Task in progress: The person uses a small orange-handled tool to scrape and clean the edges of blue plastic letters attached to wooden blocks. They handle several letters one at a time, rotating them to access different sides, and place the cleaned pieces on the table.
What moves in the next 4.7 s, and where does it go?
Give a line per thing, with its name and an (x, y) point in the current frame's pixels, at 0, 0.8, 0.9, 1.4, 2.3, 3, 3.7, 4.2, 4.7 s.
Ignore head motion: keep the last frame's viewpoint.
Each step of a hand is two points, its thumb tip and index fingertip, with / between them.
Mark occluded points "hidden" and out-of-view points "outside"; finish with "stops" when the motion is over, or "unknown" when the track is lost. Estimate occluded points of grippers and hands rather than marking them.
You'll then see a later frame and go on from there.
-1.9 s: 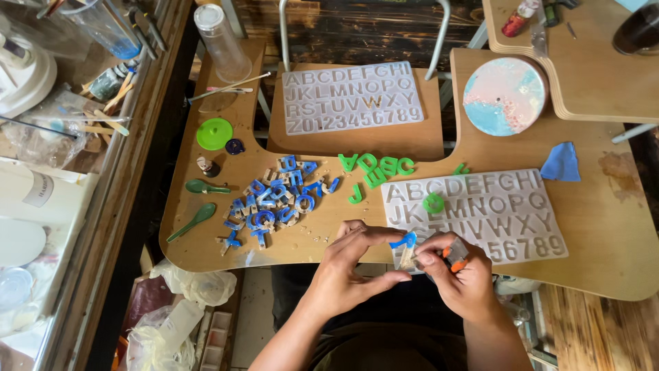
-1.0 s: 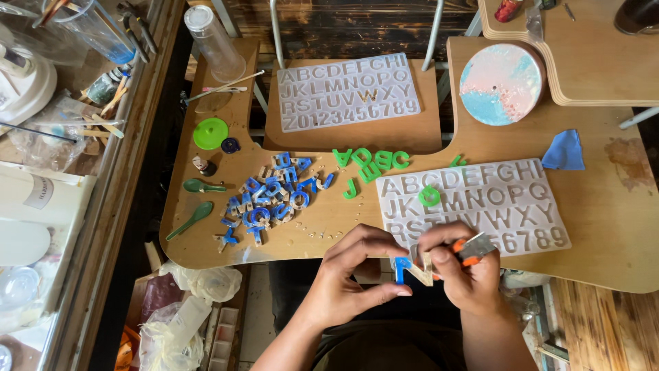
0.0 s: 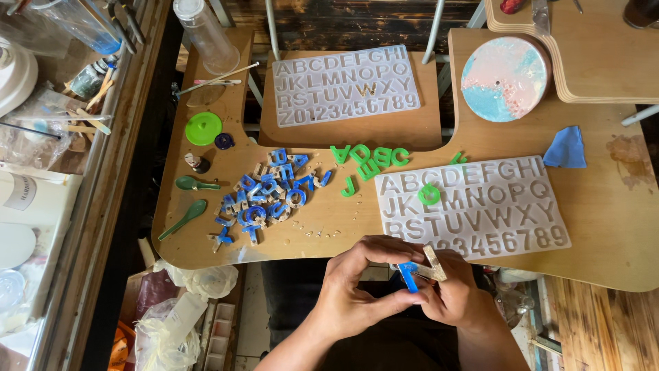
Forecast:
orange-handled utility knife: (424, 276) (424, 274) (424, 273) (430, 287) hidden (434, 290) (431, 286) stops
blue and beige letter N: (421, 269) (422, 267) (422, 267) (428, 274) stops
left hand: (421, 302)/(408, 260) (423, 295)/(412, 258) (422, 296)/(410, 259) (427, 303)/(412, 268) (441, 304)/(413, 273) (436, 309)/(415, 274) (435, 306)/(419, 270) stops
right hand: (416, 291)/(407, 266) (420, 288)/(409, 281) (420, 284)/(410, 288) (419, 300)/(416, 278) (418, 295)/(416, 277) (436, 302)/(415, 279) (429, 303)/(415, 285) stops

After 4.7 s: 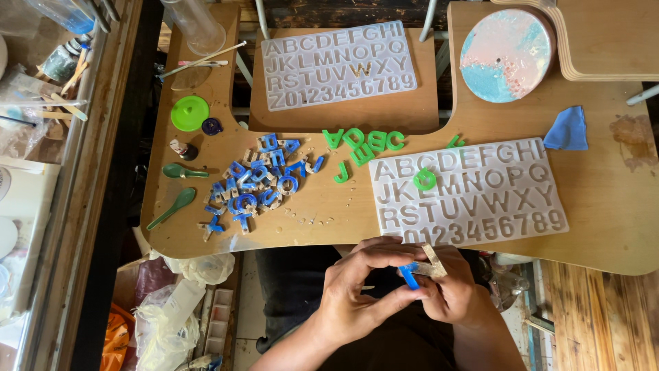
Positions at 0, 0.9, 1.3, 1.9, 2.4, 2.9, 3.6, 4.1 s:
orange-handled utility knife: (420, 272) hidden hidden hidden (426, 282) (455, 270) (461, 277) (454, 269)
left hand: (424, 297)/(410, 261) (430, 309)/(411, 269) (432, 306)/(408, 268) (434, 302)/(408, 267) (430, 300)/(406, 265) (419, 287)/(407, 251) (413, 283)/(404, 235) (409, 279)/(399, 237)
right hand: (420, 292)/(405, 274) (418, 295)/(415, 273) (419, 298)/(412, 271) (421, 294)/(416, 268) (419, 292)/(411, 271) (451, 268)/(449, 239) (440, 273)/(434, 246) (433, 267)/(432, 245)

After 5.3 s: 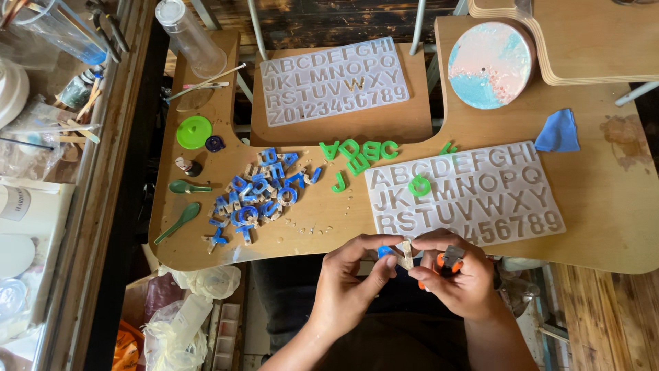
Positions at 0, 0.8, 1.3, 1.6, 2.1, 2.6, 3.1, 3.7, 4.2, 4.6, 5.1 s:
orange-handled utility knife: (446, 264) (441, 266) (450, 259) (442, 263) (442, 245) (440, 246) (434, 240) (440, 239) (437, 241) (424, 244) (439, 278)
blue and beige letter N: (396, 254) (393, 256) (404, 265) (400, 270) (409, 264) (406, 266) (402, 253) (331, 194) stops
curved blue and beige letter: (313, 176) (313, 176) (313, 176) (313, 176) (313, 176) (313, 176) (313, 176) (313, 176) (312, 172) (384, 237) (394, 265)
left hand: (395, 259)/(399, 242) (397, 271)/(396, 239) (385, 258)/(388, 246) (390, 264)/(390, 256) (389, 266)/(389, 252) (387, 264)/(379, 256) (392, 269)/(386, 256) (323, 212)/(318, 217) (314, 176)/(307, 170) (375, 242)/(373, 228) (390, 276)/(381, 257)
right hand: (413, 271)/(416, 246) (413, 271)/(414, 249) (424, 255)/(416, 248) (416, 261)/(409, 254) (417, 241)/(409, 238) (416, 245)/(407, 240) (411, 234)/(405, 230) (424, 233)/(416, 224) (421, 238)/(412, 230) (398, 244)/(398, 217) (411, 270)/(408, 256)

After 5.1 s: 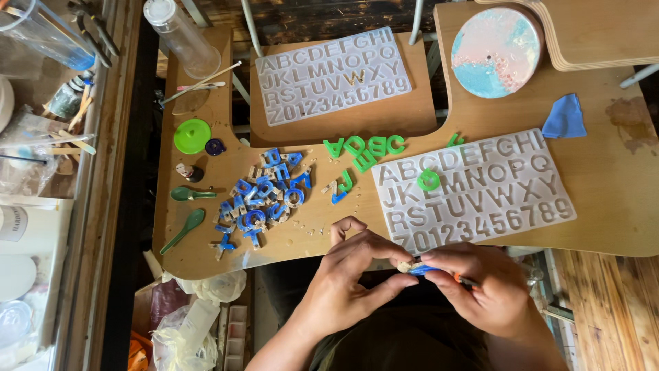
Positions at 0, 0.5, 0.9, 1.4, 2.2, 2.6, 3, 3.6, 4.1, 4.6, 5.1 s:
orange-handled utility knife: (462, 279) (486, 312) (492, 280) (490, 279) (457, 289) (471, 286) (463, 270) (448, 281) stops
curved blue and beige letter: (416, 269) (437, 282) (444, 283) (438, 283) (413, 278) (416, 269) (413, 264) (416, 268) stops
left hand: (414, 282)/(404, 263) (430, 291)/(431, 288) (437, 303)/(432, 272) (429, 301)/(425, 276) (421, 293)/(408, 274) (426, 286)/(427, 246) (431, 288)/(426, 242) (436, 295)/(431, 250) (432, 290)/(426, 258) (437, 294)/(429, 250) (437, 293)/(428, 257)
right hand: (431, 272)/(428, 258) (448, 285)/(452, 278) (465, 282)/(454, 265) (456, 281)/(451, 270) (459, 286)/(442, 292) (438, 277)/(438, 259) (482, 288)/(436, 259) (442, 295)/(431, 261) (437, 289)/(420, 250) (442, 296)/(428, 262) (441, 294)/(424, 254)

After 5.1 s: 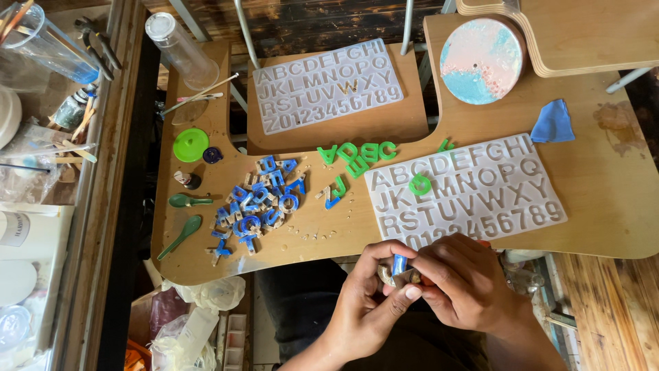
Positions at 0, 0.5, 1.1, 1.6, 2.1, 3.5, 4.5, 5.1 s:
orange-handled utility knife: (425, 278) (435, 258) (461, 261) (476, 265) (477, 270) (475, 270) (441, 271) (412, 278)
curved blue and beige letter: (394, 268) (391, 268) (407, 267) (416, 260) (423, 261) (421, 275) (393, 259) (394, 268)
left hand: (418, 288)/(409, 254) (412, 277)/(408, 254) (415, 282)/(401, 237) (414, 273)/(403, 247) (415, 271)/(414, 244) (413, 287)/(411, 272) (406, 275)/(409, 236) (419, 296)/(410, 246)
right hand: (422, 289)/(406, 250) (435, 264)/(421, 235) (430, 256)/(419, 251) (439, 259)/(435, 247) (438, 265)/(436, 252) (437, 268)/(421, 259) (449, 286)/(418, 264) (418, 284)/(405, 261)

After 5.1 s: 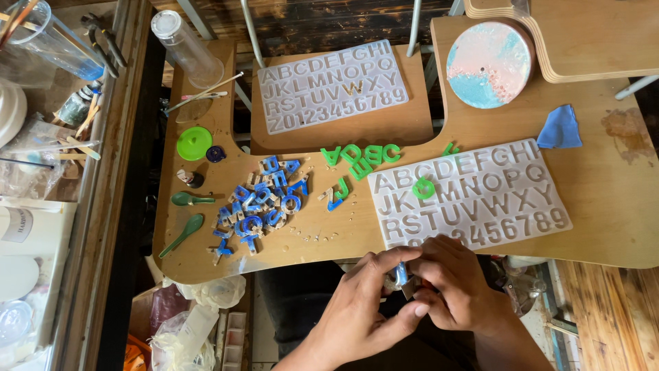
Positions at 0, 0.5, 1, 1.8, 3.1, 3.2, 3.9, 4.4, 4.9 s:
orange-handled utility knife: (416, 285) (415, 289) (442, 272) (465, 277) (460, 279) (457, 278) (429, 273) (442, 259) (439, 263)
curved blue and beige letter: (398, 275) (399, 278) (402, 271) (413, 274) (412, 278) (405, 276) (389, 269) (397, 270) (399, 273)
left hand: (424, 305)/(415, 253) (424, 303)/(415, 258) (399, 278)/(403, 258) (405, 282)/(413, 267) (411, 293)/(422, 244) (411, 292)/(423, 249) (409, 293)/(406, 250) (407, 284)/(402, 255) (409, 286)/(403, 259)
right hand: (422, 292)/(410, 268) (421, 297)/(411, 275) (453, 286)/(421, 259) (426, 273)/(424, 259) (429, 271)/(418, 261) (426, 270)/(415, 261) (432, 287)/(411, 257) (413, 284)/(399, 248) (407, 284)/(397, 253)

